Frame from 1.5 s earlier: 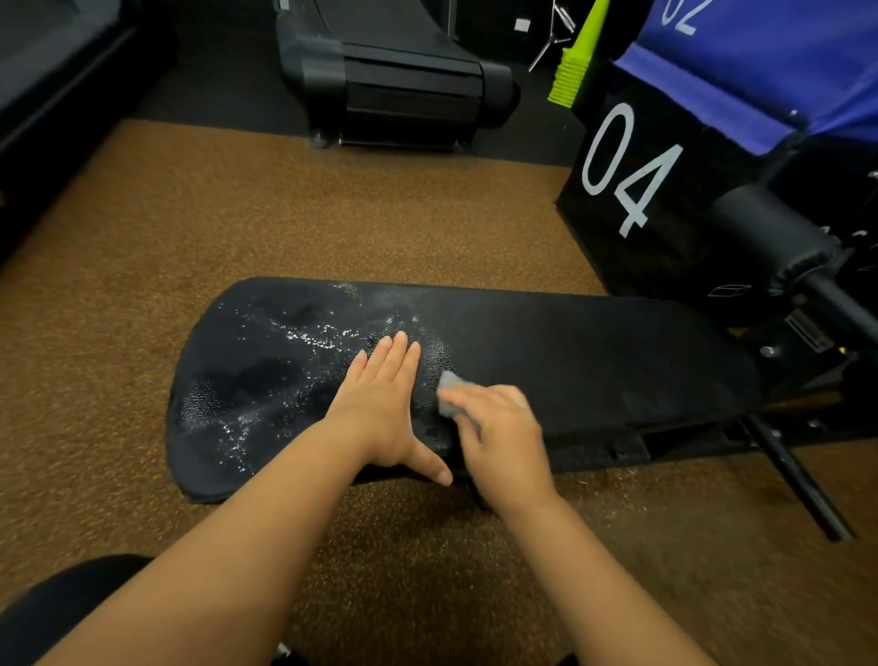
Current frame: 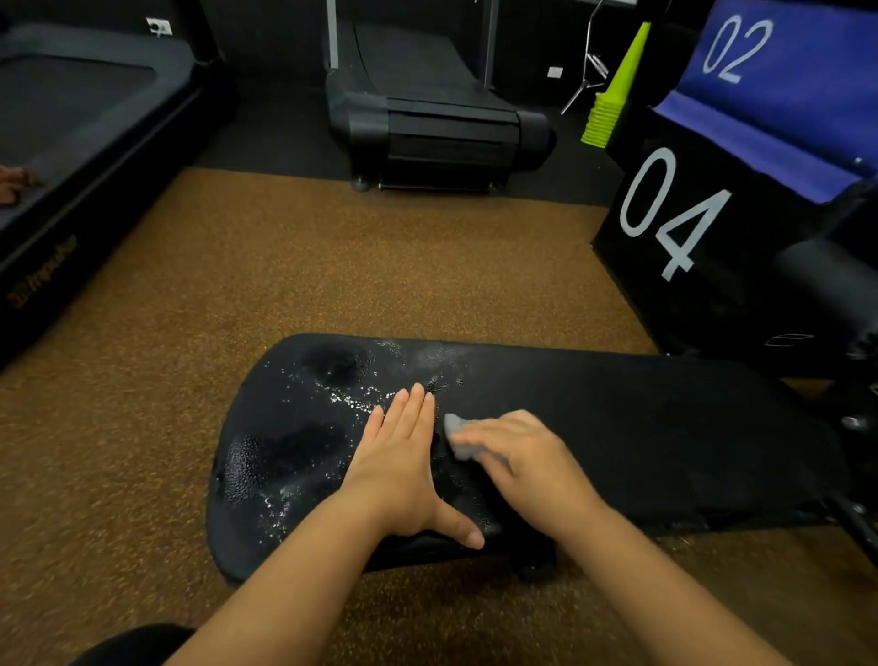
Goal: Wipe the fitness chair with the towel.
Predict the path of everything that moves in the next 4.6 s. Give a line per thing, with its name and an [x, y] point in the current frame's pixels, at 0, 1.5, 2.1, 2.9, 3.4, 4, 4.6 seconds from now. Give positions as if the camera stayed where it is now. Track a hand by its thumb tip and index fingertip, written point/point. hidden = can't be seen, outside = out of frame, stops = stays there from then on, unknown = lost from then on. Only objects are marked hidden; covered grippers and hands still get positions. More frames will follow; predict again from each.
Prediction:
small grey towel: [462, 437] [453, 352] [390, 345] [390, 339] [372, 380] [417, 419] [391, 413]
left hand: [481, 536]/[427, 381] [439, 467]/[374, 344] [435, 464]/[368, 339] [421, 460]/[340, 344] [413, 470]/[341, 347] [429, 423]/[422, 383] [391, 408]/[401, 385]
right hand: [478, 450]/[455, 439] [463, 357]/[442, 343] [399, 353]/[375, 342] [400, 348]/[377, 333] [380, 394]/[354, 378] [452, 410]/[438, 386] [454, 410]/[438, 388]

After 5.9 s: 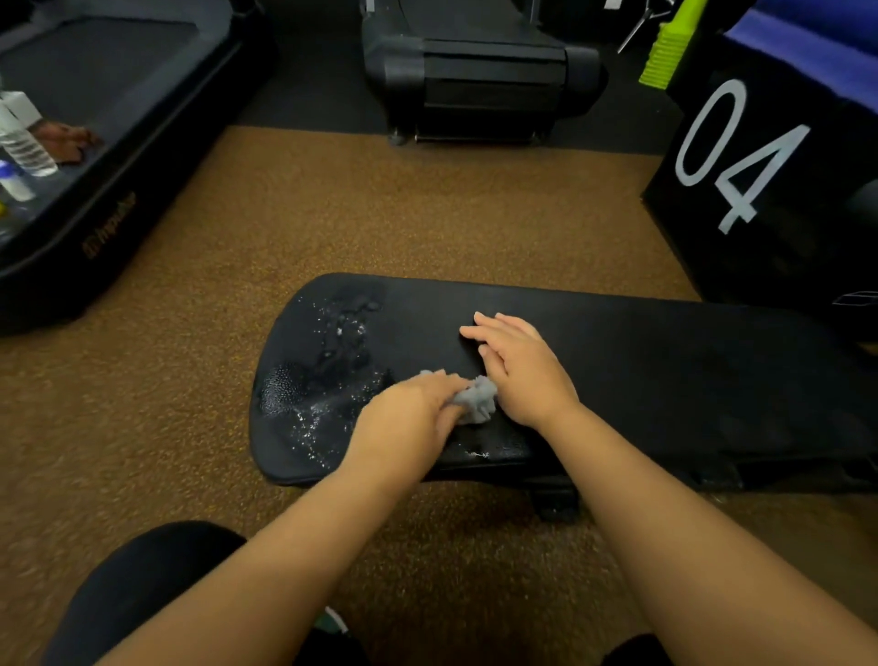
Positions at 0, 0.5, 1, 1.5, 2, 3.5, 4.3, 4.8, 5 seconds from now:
small grey towel: [468, 398] [451, 419] [437, 434] [410, 410] [405, 386] [421, 373] [366, 342] [388, 291] [352, 305]
left hand: [469, 400]/[472, 392] [440, 437]/[459, 413] [419, 453]/[442, 435] [396, 425]/[414, 407] [400, 398]/[419, 381] [417, 387]/[434, 355] [408, 395]/[331, 309] stops
right hand: [487, 345]/[463, 327] [487, 342]/[462, 327] [487, 344]/[462, 328] [487, 344]/[464, 328] [485, 342]/[461, 327] [481, 346]/[457, 328] [387, 356]/[372, 339] [402, 305]/[383, 290] [370, 326]/[353, 314]

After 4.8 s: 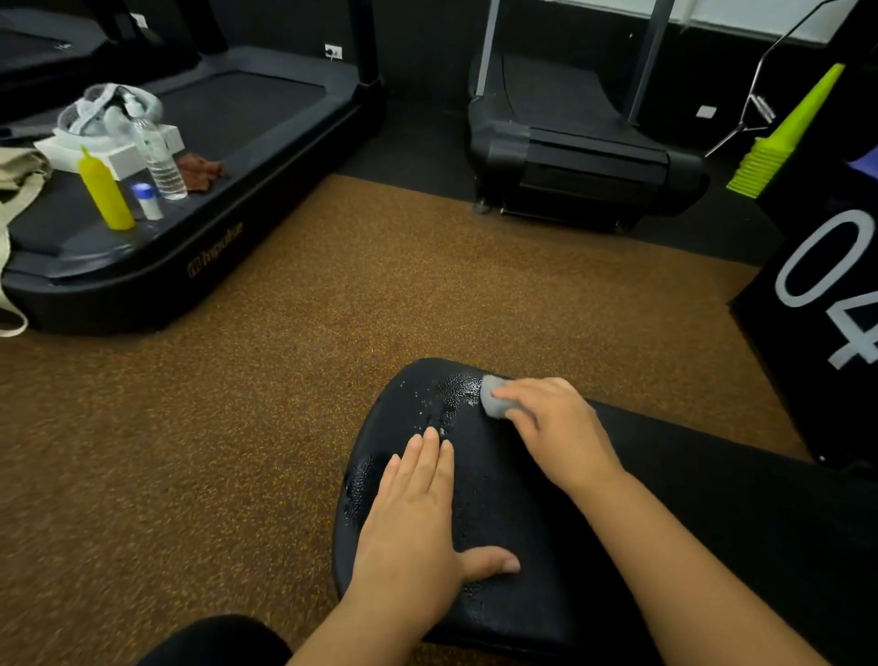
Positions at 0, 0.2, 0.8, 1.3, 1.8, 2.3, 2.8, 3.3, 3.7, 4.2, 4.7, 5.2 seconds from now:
small grey towel: [498, 397] [460, 408] [459, 374] [417, 362] [402, 397] [448, 418] [457, 413] [491, 481] [451, 484] [416, 450] [404, 460] [406, 505]
left hand: [521, 543]/[444, 416] [521, 542]/[444, 416] [519, 542]/[444, 417] [516, 543]/[443, 416] [510, 545]/[440, 423] [487, 554]/[403, 436] [489, 555]/[405, 438] [495, 487]/[474, 406] [437, 473]/[461, 435] [407, 451]/[431, 429] [384, 460]/[407, 430] [392, 508]/[413, 469]
right hand: [511, 416]/[493, 395] [477, 436]/[460, 418] [476, 384]/[457, 373] [434, 368]/[419, 365] [416, 411]/[397, 403] [467, 431]/[443, 415] [473, 423]/[452, 412] [555, 456]/[522, 431] [547, 478]/[512, 461] stops

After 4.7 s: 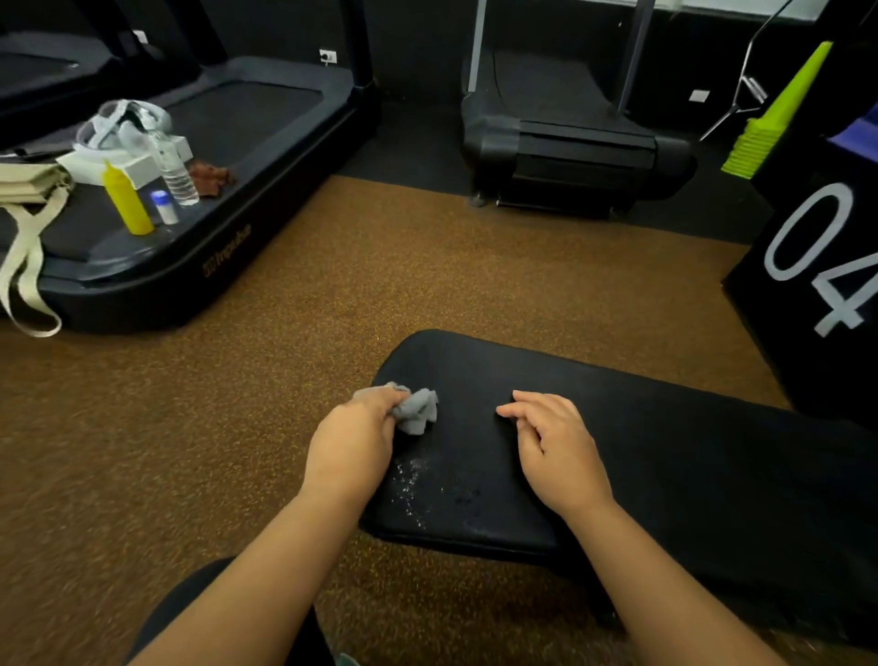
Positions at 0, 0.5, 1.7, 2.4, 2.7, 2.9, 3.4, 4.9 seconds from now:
small grey towel: [406, 408] [409, 441] [455, 483] [428, 483] [416, 482] [436, 493] [431, 482] [570, 512]
left hand: [390, 408]/[409, 384] [397, 443]/[414, 413] [463, 510]/[453, 423] [438, 559]/[404, 415] [439, 555]/[403, 417] [439, 561]/[403, 415] [424, 576]/[403, 418] [503, 545]/[462, 421]
right hand: [523, 419]/[498, 410] [523, 421]/[499, 411] [491, 429]/[470, 413] [436, 521]/[415, 493] [423, 515]/[400, 493] [460, 515]/[438, 500] [450, 503]/[426, 492] [575, 549]/[554, 523]

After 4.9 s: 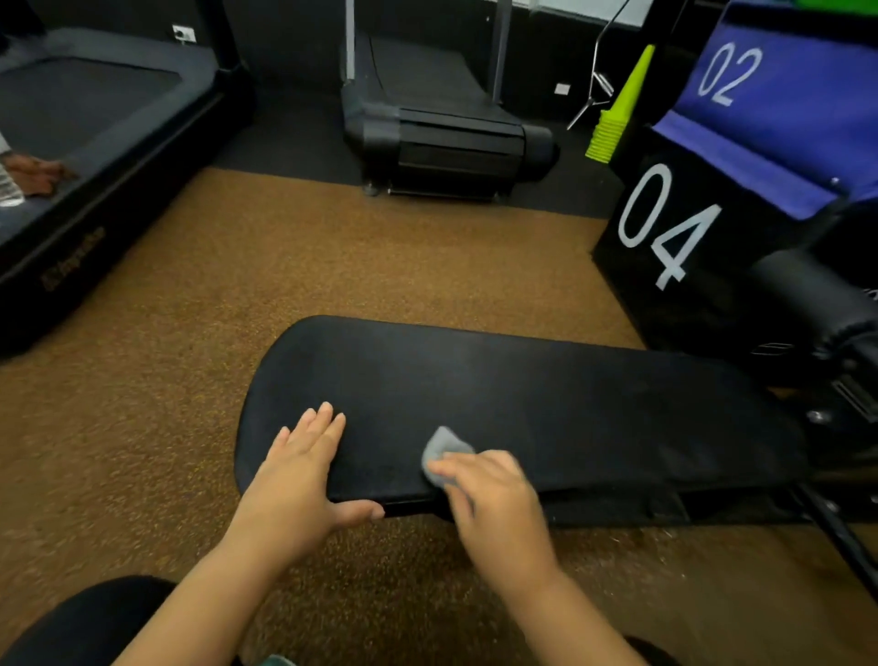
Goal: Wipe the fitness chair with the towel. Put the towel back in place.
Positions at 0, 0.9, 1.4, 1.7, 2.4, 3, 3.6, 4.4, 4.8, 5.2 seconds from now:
small grey towel: [446, 456] [569, 474] [678, 462] [674, 465] [502, 466] [437, 444] [330, 464] [371, 464] [431, 476] [412, 447]
left hand: [390, 497]/[344, 394] [567, 517]/[551, 422] [618, 508]/[596, 417] [625, 507]/[608, 416] [476, 519]/[462, 431] [375, 515]/[347, 417] [307, 502]/[257, 397] [355, 529]/[321, 403] [417, 483]/[419, 412] [416, 421]/[414, 407]
right hand: [452, 486]/[432, 468] [578, 508]/[561, 487] [685, 490]/[670, 461] [686, 488]/[665, 465] [498, 497]/[483, 473] [433, 471]/[418, 444] [348, 487]/[323, 465] [388, 486]/[361, 473] [436, 456]/[424, 431] [411, 459]/[420, 416]

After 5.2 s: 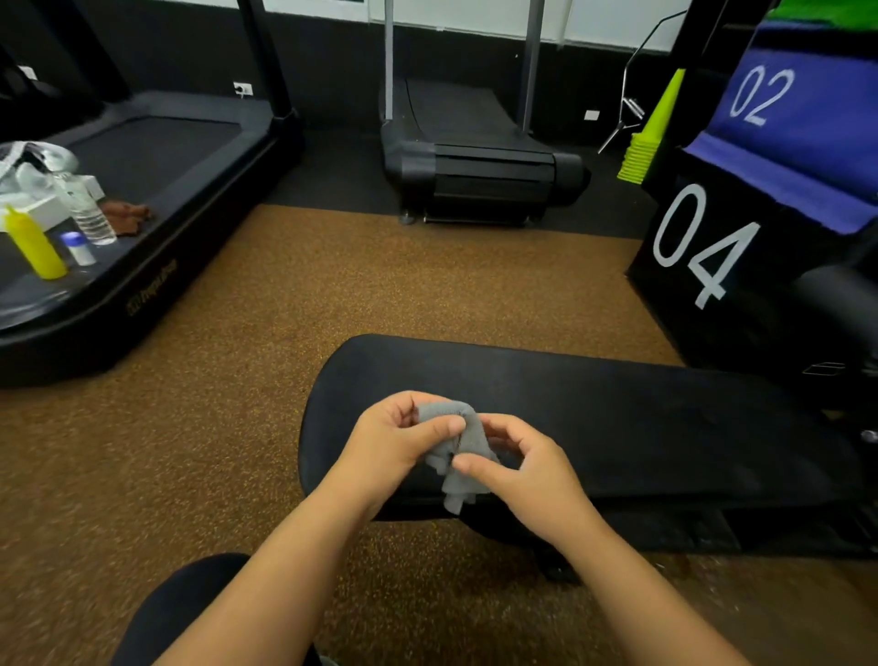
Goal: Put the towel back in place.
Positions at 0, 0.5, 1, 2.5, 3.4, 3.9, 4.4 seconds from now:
small grey towel: [457, 449] [470, 455] [481, 439] [675, 410] outside outside outside
left hand: [460, 425]/[458, 413] [448, 408]/[455, 397] [470, 409]/[489, 411] [631, 357]/[637, 364] outside outside outside
right hand: [457, 458]/[464, 422] [480, 446]/[484, 415] [502, 417]/[497, 397] [744, 410]/[739, 398] outside outside outside

